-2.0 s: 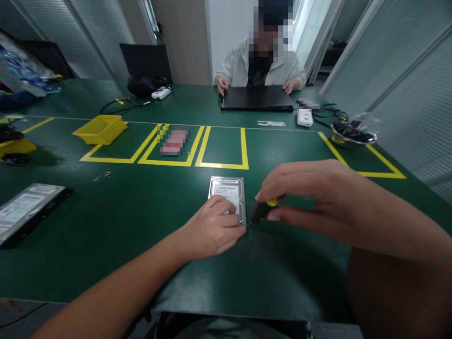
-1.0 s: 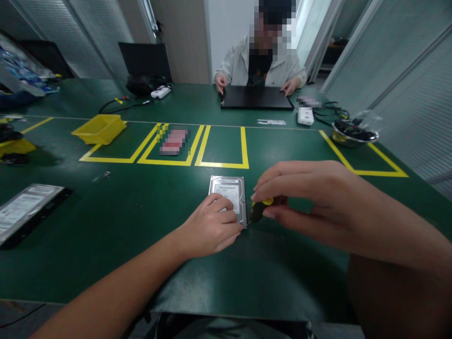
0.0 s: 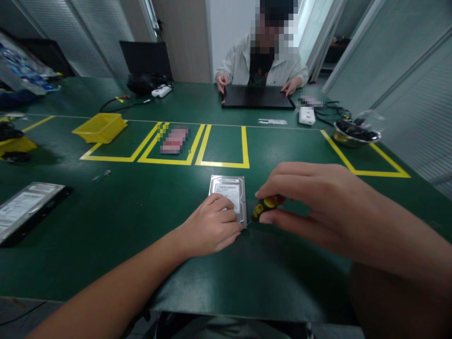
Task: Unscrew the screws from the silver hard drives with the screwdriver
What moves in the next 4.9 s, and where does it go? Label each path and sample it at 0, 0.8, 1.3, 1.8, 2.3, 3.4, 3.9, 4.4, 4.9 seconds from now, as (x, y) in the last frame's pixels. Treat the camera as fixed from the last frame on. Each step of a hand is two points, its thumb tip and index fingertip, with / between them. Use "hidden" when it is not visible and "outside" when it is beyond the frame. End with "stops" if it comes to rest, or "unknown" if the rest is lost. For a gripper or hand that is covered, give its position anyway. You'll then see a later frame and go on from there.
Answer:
black and yellow screwdriver: (261, 208) (252, 206) (254, 204) (257, 204) (255, 208) (258, 213) (258, 211) (257, 209) (259, 207)
right hand: (267, 212)/(264, 208) (279, 204)/(254, 212) (274, 200)/(254, 199) (262, 200)/(278, 202) (273, 208)/(256, 208) (285, 210)/(257, 212) (274, 208)/(256, 203) (263, 204)/(272, 204) (249, 196)/(278, 202)

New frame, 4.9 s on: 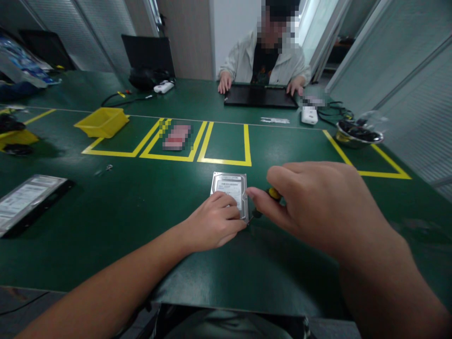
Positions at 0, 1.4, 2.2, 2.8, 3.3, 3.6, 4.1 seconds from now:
black and yellow screwdriver: (267, 201) (320, 200) (270, 178) (266, 175) stops
left hand: (241, 227)/(245, 226) (241, 229)/(245, 228) (217, 181)/(219, 186) (201, 187)/(210, 166) (207, 195)/(211, 160) (210, 206)/(214, 164) (212, 209)/(216, 166)
right hand: (254, 191)/(282, 198) (299, 199)/(350, 214) (269, 191)/(274, 182) (248, 195)/(252, 175) (222, 225)/(237, 183) (218, 226)/(234, 180) (207, 225)/(217, 179)

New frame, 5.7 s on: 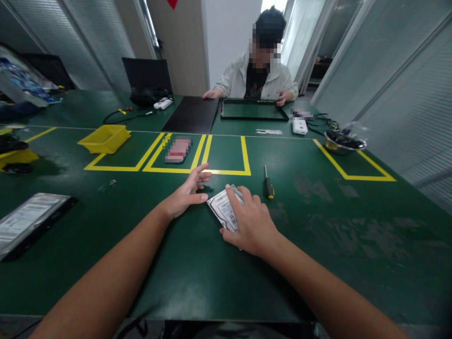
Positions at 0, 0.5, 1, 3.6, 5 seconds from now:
silver hard drive: (230, 211) (233, 205) (292, 194) hidden hidden
left hand: (208, 196)/(209, 165) (209, 196)/(210, 166) (217, 198)/(220, 183) (312, 332)/(302, 309) (312, 330)/(301, 307)
right hand: (225, 229)/(228, 186) (228, 225)/(231, 181) (286, 209)/(301, 166) unknown

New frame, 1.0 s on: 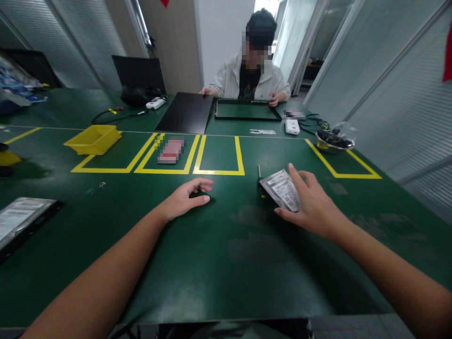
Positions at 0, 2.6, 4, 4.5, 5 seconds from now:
silver hard drive: (284, 193) hidden hidden hidden (399, 208)
left hand: (210, 199)/(213, 183) (302, 327)/(293, 305) (302, 325)/(292, 303) (303, 315)/(292, 301) (303, 312)/(293, 302)

